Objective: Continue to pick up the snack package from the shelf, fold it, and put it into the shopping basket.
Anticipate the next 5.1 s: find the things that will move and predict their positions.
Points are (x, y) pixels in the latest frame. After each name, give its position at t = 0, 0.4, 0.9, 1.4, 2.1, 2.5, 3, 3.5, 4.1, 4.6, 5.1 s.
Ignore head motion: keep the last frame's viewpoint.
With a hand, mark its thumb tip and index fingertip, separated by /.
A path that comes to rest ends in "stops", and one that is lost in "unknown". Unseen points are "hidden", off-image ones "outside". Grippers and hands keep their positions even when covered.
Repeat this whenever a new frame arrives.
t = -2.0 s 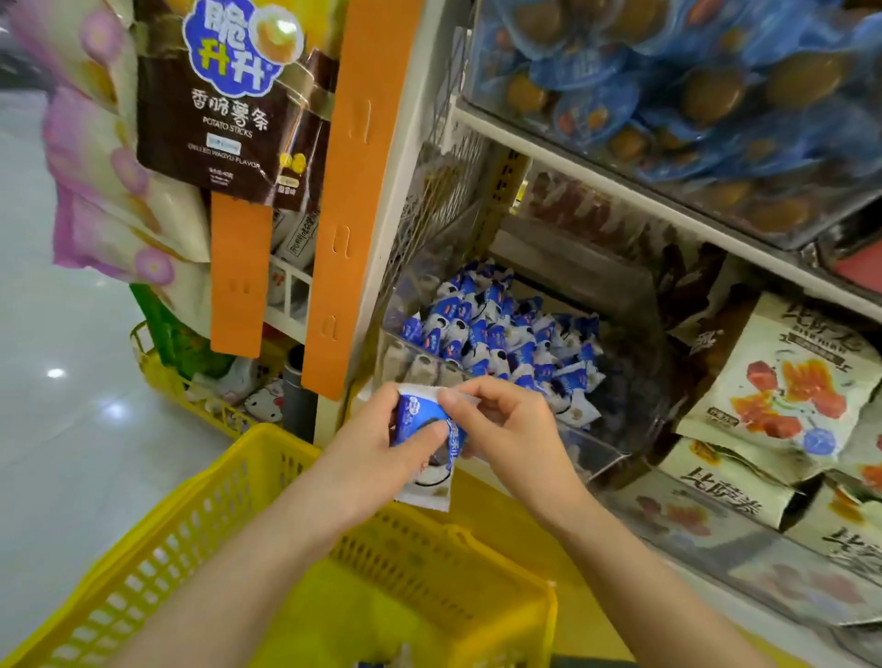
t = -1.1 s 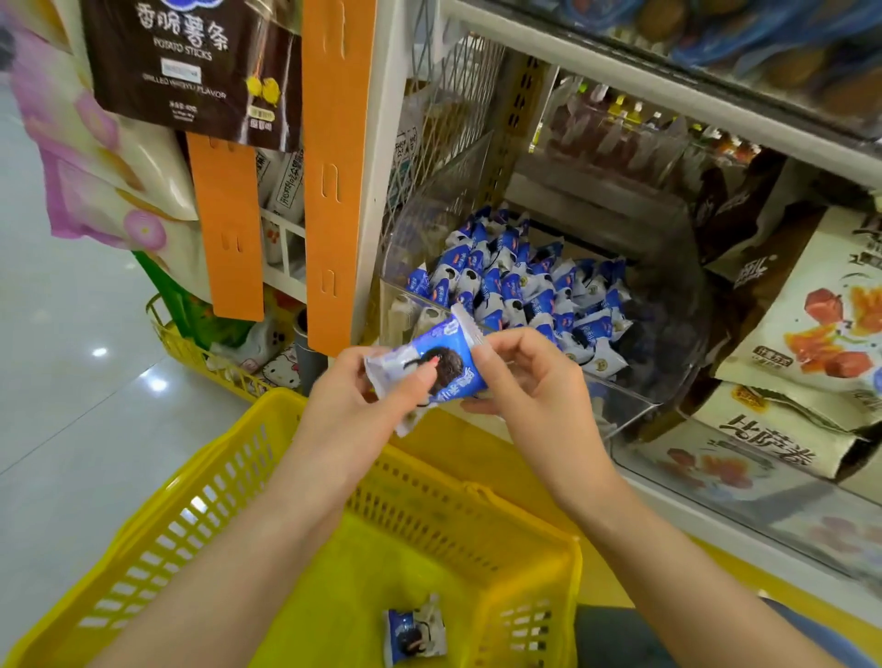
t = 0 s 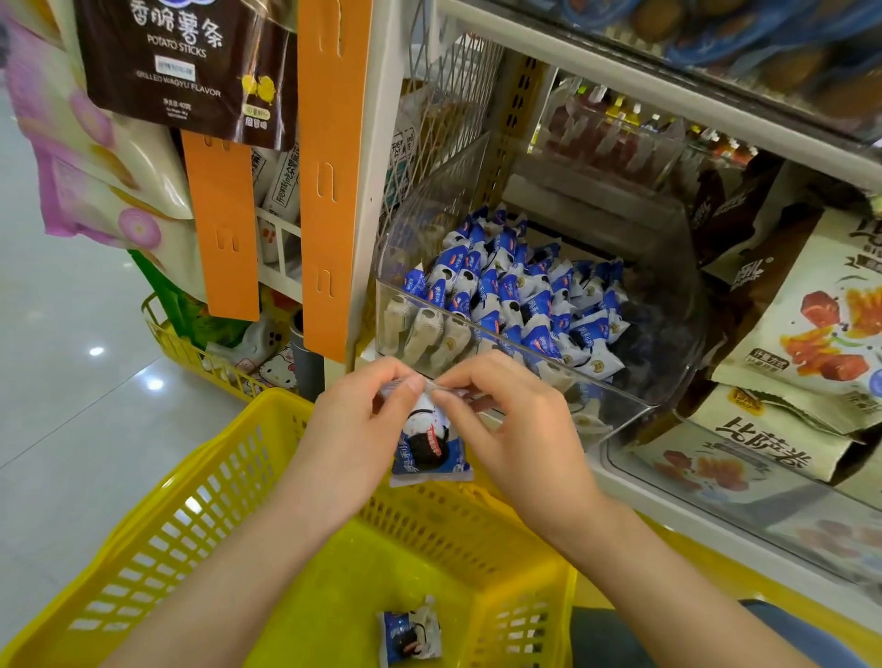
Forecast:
blue and white cookie packet: (429, 438) (431, 363) (428, 374) (437, 386) (419, 398) (439, 402) (420, 410) (431, 397) (436, 361) (447, 344) (450, 278)
left hand: (423, 370)/(433, 396) (381, 338)/(437, 388) (415, 351)/(438, 361) (429, 382)/(429, 347) (392, 363)/(415, 362) (411, 390)/(433, 356) (402, 362)/(415, 389) (418, 339)/(444, 380) (455, 396)/(449, 320) (458, 325)/(445, 301) (447, 250)/(440, 250)
right hand: (433, 390)/(431, 387) (460, 361)/(453, 354) (460, 353)/(460, 334) (450, 369)/(453, 371) (409, 392)/(422, 373) (438, 392)/(429, 370) (404, 409)/(412, 355) (445, 366)/(456, 352) (478, 339)/(462, 347) (527, 271)/(511, 265) (604, 291)/(609, 299)

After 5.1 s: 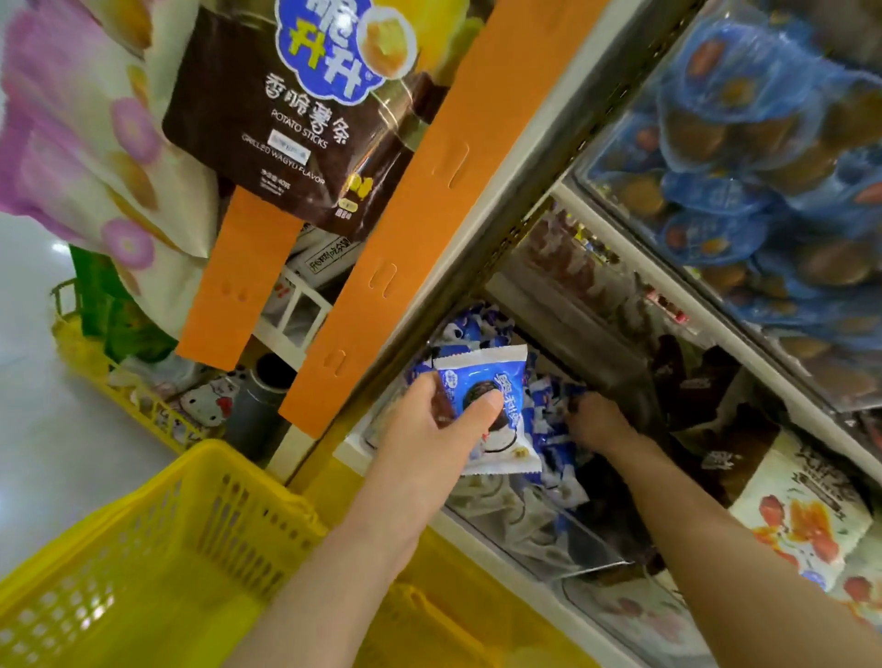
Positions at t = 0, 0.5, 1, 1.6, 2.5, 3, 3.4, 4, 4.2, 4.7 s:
blue and white cookie packet: (489, 410) (484, 408) (457, 405) (488, 437) (558, 401) (559, 415) (549, 409) (567, 405) stops
blue and white cookie packet: hidden (570, 396) (563, 437) (495, 567) (486, 460) (482, 459) (483, 460) (481, 499) (466, 530) (488, 582)
left hand: (495, 385)/(482, 378) (489, 386)/(482, 383) (441, 381)/(466, 377) (472, 431)/(490, 440) (482, 417)/(470, 397) (481, 417)/(468, 399) (480, 416)/(467, 395) (462, 444)/(461, 422) (459, 455)/(462, 447) (465, 506)/(448, 509)
right hand: (573, 415)/(574, 421) (579, 395)/(578, 396) (567, 385)/(576, 374) (515, 431)/(517, 467) (561, 399)/(576, 418) (557, 406)/(571, 416) (546, 401)/(561, 421) (487, 412)/(475, 433) (460, 464)/(460, 449) (469, 499)/(463, 503)

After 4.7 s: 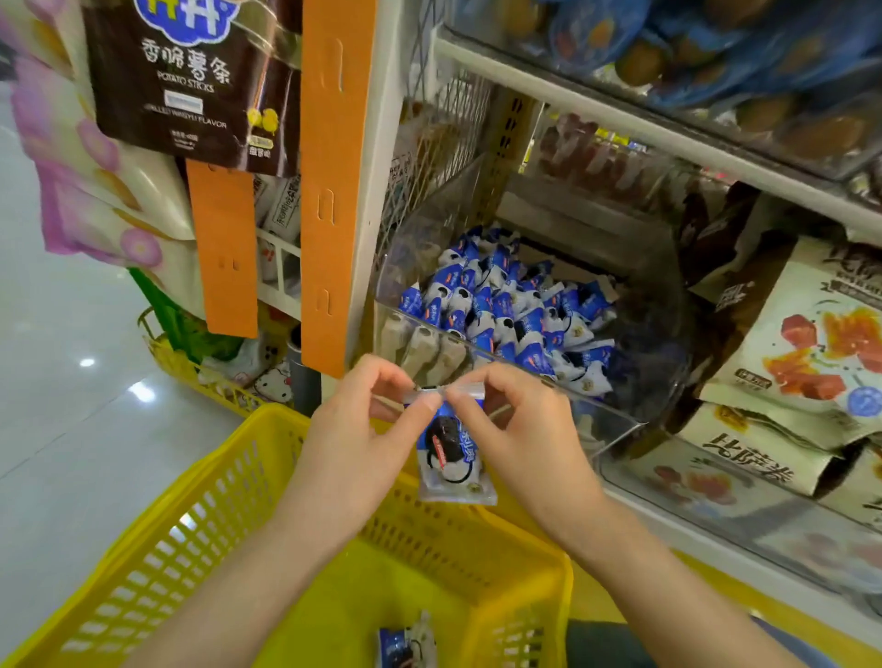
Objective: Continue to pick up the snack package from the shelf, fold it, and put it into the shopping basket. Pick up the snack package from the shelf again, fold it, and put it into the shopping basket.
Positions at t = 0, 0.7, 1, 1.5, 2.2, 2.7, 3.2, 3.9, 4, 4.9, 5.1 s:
blue and white cookie packet: (452, 443) (436, 444) (440, 457) (466, 506) (397, 607) (407, 601) (390, 603) stops
left hand: (438, 390)/(421, 396) (416, 411)/(406, 389) (433, 419)/(440, 409) (457, 490)/(473, 475) (393, 614)/(380, 596) (396, 588)/(389, 569) (436, 525)/(454, 487) (467, 346)/(474, 319) (467, 332)/(466, 320) (452, 320)/(453, 329) (466, 336)/(477, 306)
right hand: (448, 388)/(448, 394) (445, 398)/(445, 407) (461, 406)/(456, 415) (521, 478)/(506, 483) (566, 563)/(554, 546) (567, 566)/(554, 550) (556, 572)/(562, 558) (526, 247)/(515, 239) (522, 236)/(518, 235) (495, 204)/(487, 222) (510, 180)/(507, 182)

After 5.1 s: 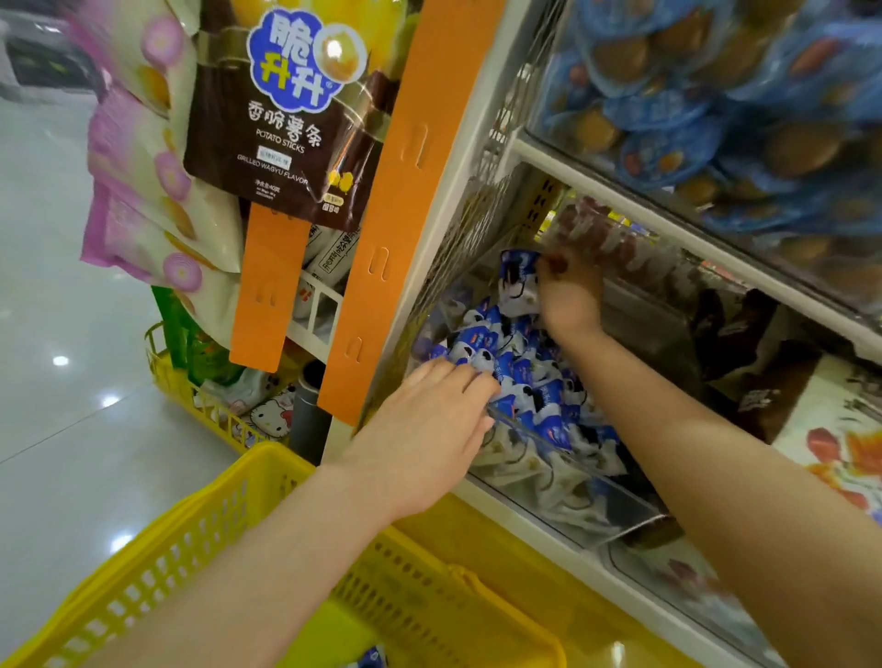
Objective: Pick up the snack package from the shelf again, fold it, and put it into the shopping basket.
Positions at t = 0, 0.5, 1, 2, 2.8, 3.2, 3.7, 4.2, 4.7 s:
blue and white cookie packet: (520, 281) (486, 427) (425, 531) (440, 532) (423, 514) (431, 548) (438, 533) (406, 548) (423, 533)
left hand: (500, 406)/(511, 376) (441, 395)/(454, 398) (426, 459)/(436, 483) (452, 518)/(419, 484) (415, 473)/(418, 481) (428, 476)/(424, 510) (424, 499)/(411, 486) (405, 517)/(422, 539) (426, 529)/(412, 494)
right hand: (545, 257)/(540, 257) (522, 391)/(518, 402) (435, 481)/(428, 502) (466, 496)/(464, 503) (438, 497)/(434, 473) (442, 498)/(429, 504) (453, 494)/(448, 501) (406, 559)/(406, 556) (453, 512)/(434, 524)

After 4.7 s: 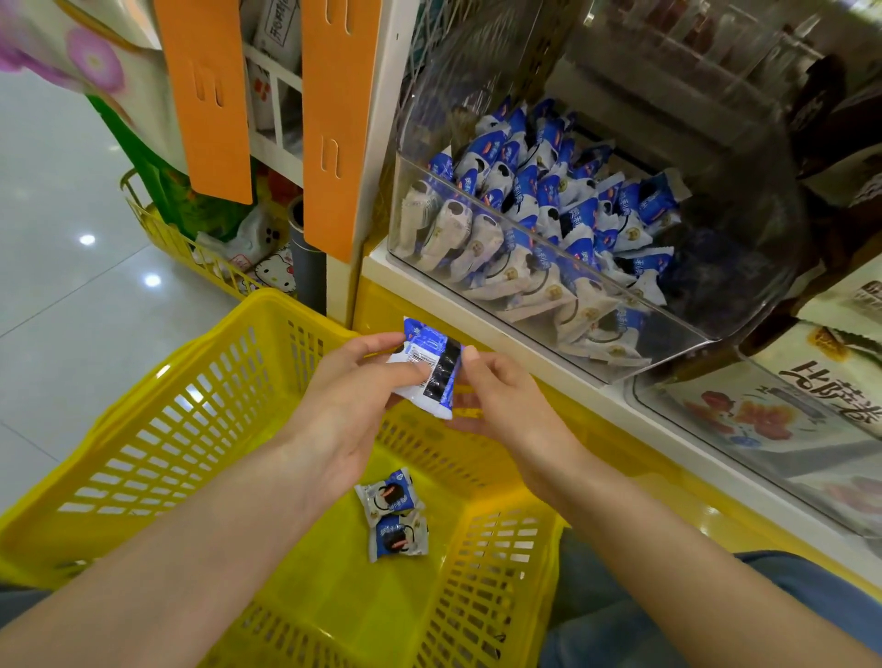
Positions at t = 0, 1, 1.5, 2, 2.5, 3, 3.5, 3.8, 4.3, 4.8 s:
blue and white cookie packet: (427, 368) (439, 378) (435, 384) (428, 358) (435, 360) (438, 349) (468, 235) (440, 211) (434, 197) (432, 192)
blue and white cookie packet: hidden hidden hidden hidden hidden hidden hidden hidden (532, 117) (592, 41)
left hand: (430, 363)/(414, 329) (423, 351)/(421, 370) (423, 340)/(417, 366) (412, 340)/(456, 355) (446, 352)/(446, 322) (447, 293)/(462, 298) (469, 229)/(469, 210) (439, 203)/(435, 194) (429, 186)/(422, 176) (407, 150)/(437, 176)
right hand: (460, 347)/(441, 361) (432, 353)/(435, 347) (426, 357)/(426, 349) (442, 340)/(432, 316) (454, 321)/(456, 336) (466, 298)/(462, 310) (552, 206)/(541, 157) (549, 83)/(551, 69) (526, 102)/(547, 119) (601, 11)/(615, 17)

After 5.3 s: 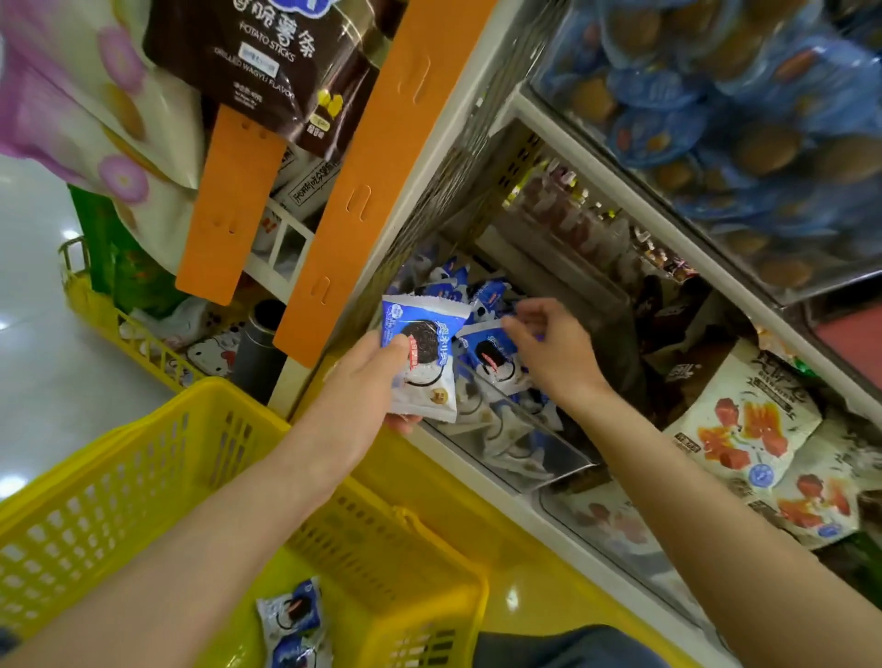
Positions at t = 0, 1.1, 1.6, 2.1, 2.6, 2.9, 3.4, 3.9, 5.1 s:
blue and white cookie packet: (420, 355) (499, 254) (473, 269) stops
blue and white cookie packet: (493, 354) (489, 348) (489, 348) (489, 348) (519, 310) (434, 411) (380, 473) (387, 457) (374, 465)
left hand: (409, 331)/(427, 341) (451, 336)/(447, 351) (452, 333)/(449, 352) (449, 336)/(441, 358) (441, 361)/(465, 345) (394, 354)/(428, 377) (382, 427)/(388, 440) (409, 434)/(407, 424) (366, 405)/(376, 419)
right hand: (502, 311)/(507, 305) (503, 239)/(511, 251) (468, 262)/(477, 275) (494, 242)/(488, 262) (504, 291)/(532, 283) (418, 390)/(436, 384) (393, 423)/(396, 428) (409, 410)/(408, 417) (382, 431)/(377, 434)

